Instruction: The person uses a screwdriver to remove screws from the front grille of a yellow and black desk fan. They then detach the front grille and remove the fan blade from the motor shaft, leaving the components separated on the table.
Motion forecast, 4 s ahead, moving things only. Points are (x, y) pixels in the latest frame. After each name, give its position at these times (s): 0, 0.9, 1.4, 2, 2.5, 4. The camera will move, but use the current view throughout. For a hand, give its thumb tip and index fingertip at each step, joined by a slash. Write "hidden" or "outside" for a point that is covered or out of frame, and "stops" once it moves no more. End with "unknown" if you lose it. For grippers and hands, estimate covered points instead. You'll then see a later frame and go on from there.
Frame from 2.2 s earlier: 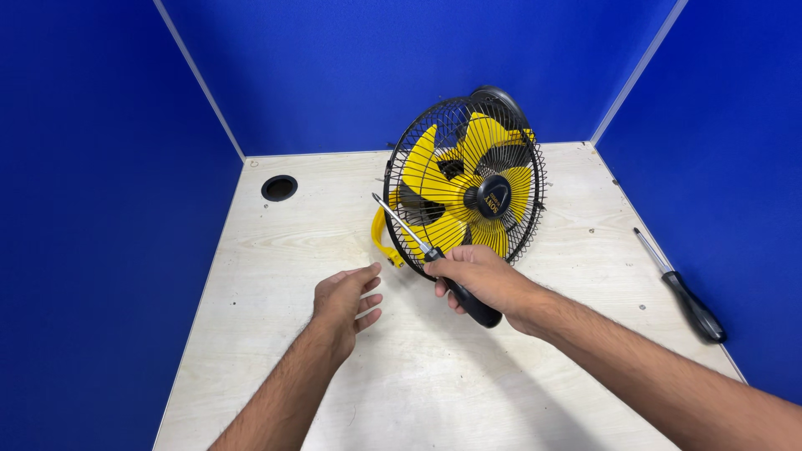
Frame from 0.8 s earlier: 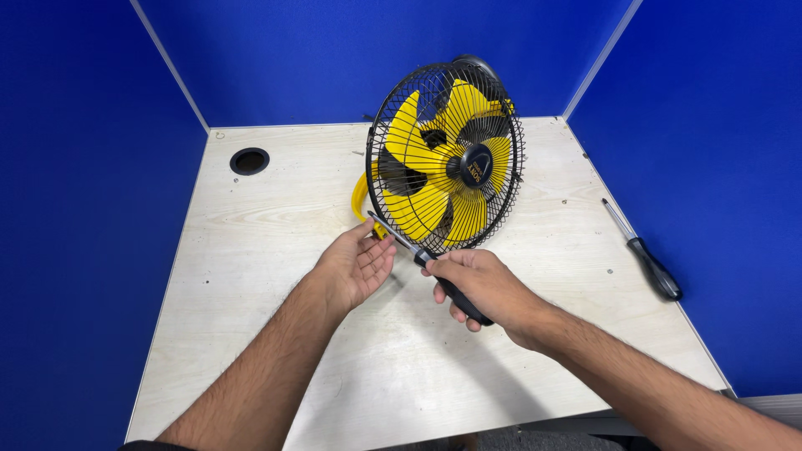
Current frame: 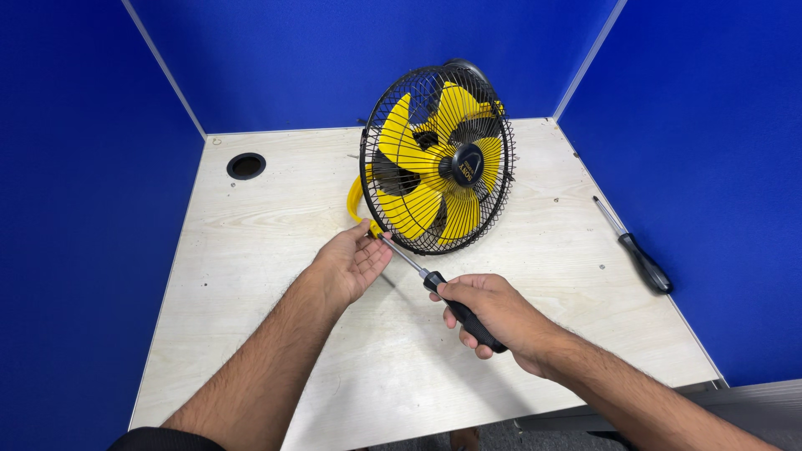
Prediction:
right hand: (448, 290)/(439, 307) (450, 276)/(424, 294) (438, 276)/(434, 294) (446, 266)/(429, 289) (445, 270)/(434, 283) (428, 265)/(428, 296)

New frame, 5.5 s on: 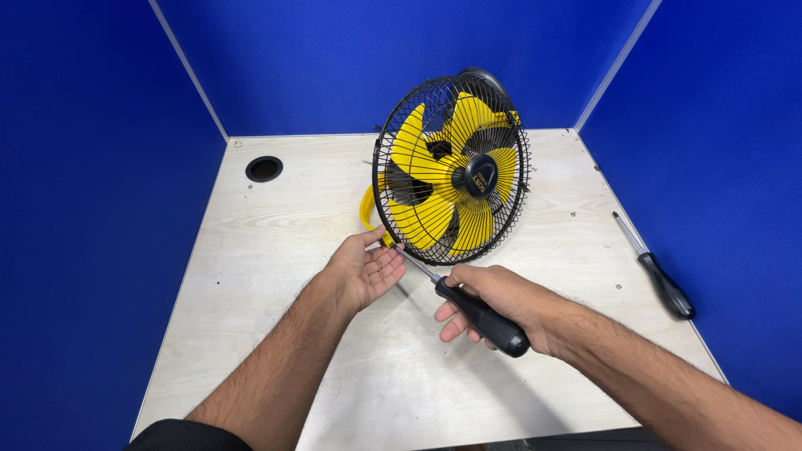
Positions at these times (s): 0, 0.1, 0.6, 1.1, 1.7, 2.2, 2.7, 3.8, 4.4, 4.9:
right hand: (452, 282)/(446, 317) (447, 283)/(445, 316) (446, 276)/(444, 303) (445, 284)/(451, 310) (437, 294)/(456, 311) (443, 285)/(449, 318) (452, 284)/(450, 313) (442, 296)/(457, 311) (455, 284)/(457, 312) (446, 295)/(462, 313)

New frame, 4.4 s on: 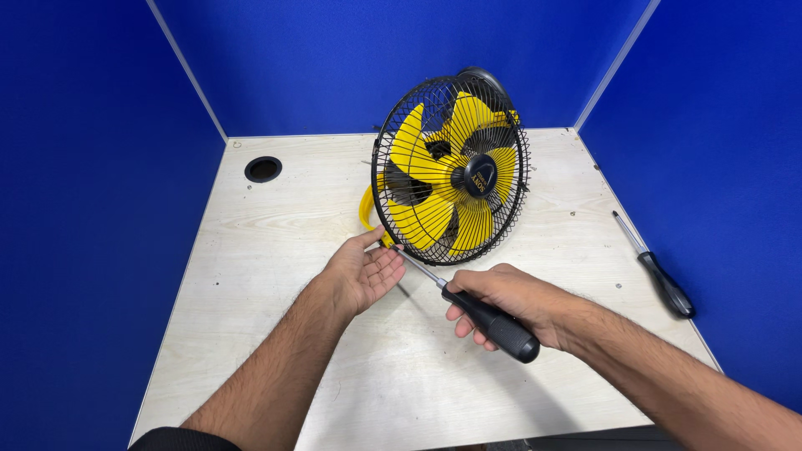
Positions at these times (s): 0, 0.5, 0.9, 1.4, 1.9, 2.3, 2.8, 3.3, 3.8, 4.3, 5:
black-handled screwdriver: (465, 302) (466, 302) (466, 302) (463, 303) (462, 302) (465, 305) (467, 318) (474, 328) (489, 324) (531, 278) (553, 222)
yellow and black desk fan: (450, 169) (449, 169) (450, 169) (450, 170) (448, 169) (449, 170) (449, 170) (449, 170) (449, 170) (451, 167) (406, 175)
small yellow plastic clip: (386, 239) (387, 240) (388, 240) (388, 242) (387, 242) (387, 242) (385, 255) (327, 285) stops
left hand: (380, 228)/(393, 248) (380, 229)/(393, 247) (382, 228)/(394, 247) (382, 229)/(394, 246) (381, 230)/(390, 246) (382, 230)/(392, 246) (378, 248)/(385, 261) (329, 286)/(329, 281) (345, 241)/(334, 236) (440, 212)/(378, 189) (358, 212)/(312, 171)
right hand: (455, 287)/(458, 315) (446, 298)/(463, 316) (442, 299)/(462, 315) (448, 289)/(458, 316) (447, 287)/(455, 312) (441, 297)/(461, 317) (442, 315)/(467, 334) (448, 326)/(473, 344) (465, 315)/(484, 338) (507, 269)/(511, 287) (546, 207)/(531, 222)

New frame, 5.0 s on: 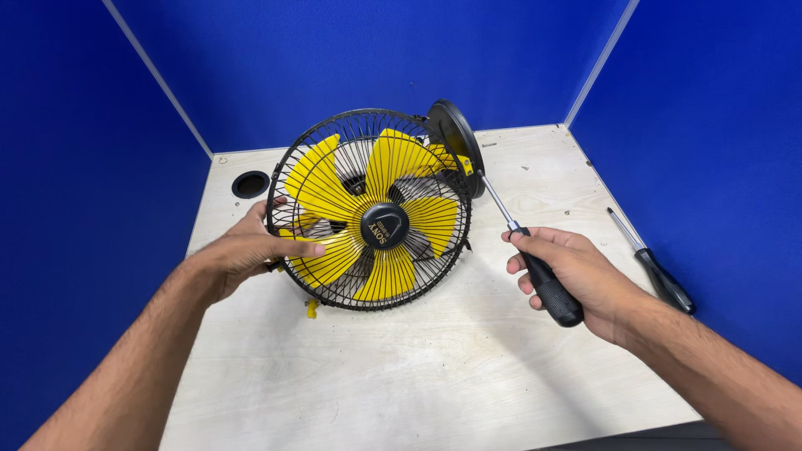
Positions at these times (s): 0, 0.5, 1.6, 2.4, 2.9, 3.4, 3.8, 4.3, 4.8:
black-handled screwdriver: (528, 251) (519, 229) (530, 190) (530, 194) (528, 196) (531, 194) (531, 192) (525, 194) (522, 200)
left hand: (324, 252)/(282, 206) (441, 221)/(432, 117) (479, 201)/(458, 160) (472, 217)/(458, 163) (473, 216)/(460, 161) (471, 216)/(456, 161) (482, 179)/(473, 141) (506, 172)/(507, 189) (505, 173)/(509, 187)
right hand: (518, 236)/(506, 250) (515, 217)/(504, 233) (533, 178)/(502, 188) (519, 176)/(502, 205) (524, 183)/(516, 208) (523, 178)/(518, 201) (527, 172)/(513, 199) (515, 171)/(521, 202) (516, 177)/(518, 208)

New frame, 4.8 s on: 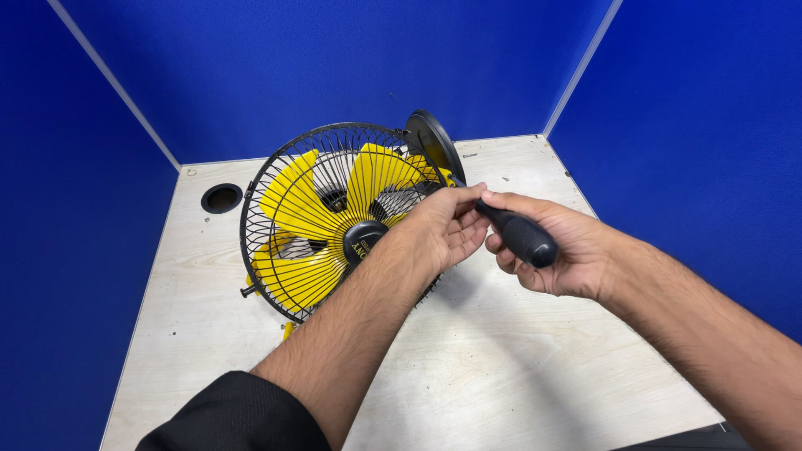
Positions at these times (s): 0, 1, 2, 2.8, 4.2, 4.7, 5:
black-handled screwdriver: (497, 217) (500, 219) (497, 223) (488, 228) (354, 264) (317, 259) (339, 246)
small metal screw: hidden hidden hidden hidden (324, 374) (302, 368) (294, 365)
left hand: (481, 187)/(485, 202) (477, 190)/(480, 205) (477, 191)/(481, 204) (470, 200)/(478, 202) (355, 215)/(361, 212) (303, 211)/(310, 214) (323, 196)/(331, 197)
right hand: (490, 195)/(492, 226) (489, 195)/(492, 225) (486, 201)/(490, 227) (454, 166)/(449, 184) (337, 372)/(354, 376) (320, 370)/(335, 359) (350, 383)/(353, 363)

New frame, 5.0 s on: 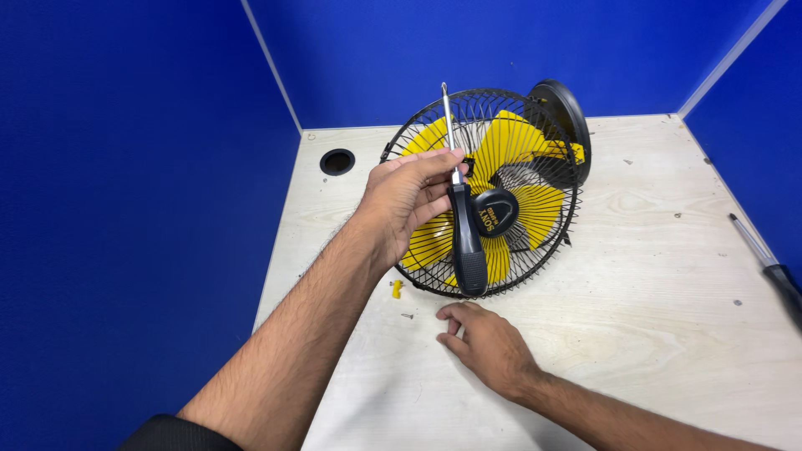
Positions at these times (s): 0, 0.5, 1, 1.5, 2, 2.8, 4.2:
black-handled screwdriver: (461, 205) (592, 233) (620, 234) (623, 236) (646, 211) (660, 195) (656, 193)
left hand: (455, 154)/(457, 157) (583, 184)/(570, 165) (607, 196)/(587, 180) (603, 199)/(597, 190) (609, 183)/(612, 189) (559, 150)/(561, 122) (507, 183)/(484, 83)
right hand: (443, 341)/(446, 324) (623, 225)/(569, 259) (641, 223)/(604, 254) (643, 226)/(610, 257) (667, 200)/(637, 218) (675, 182)/(642, 208) (647, 180)/(640, 211)

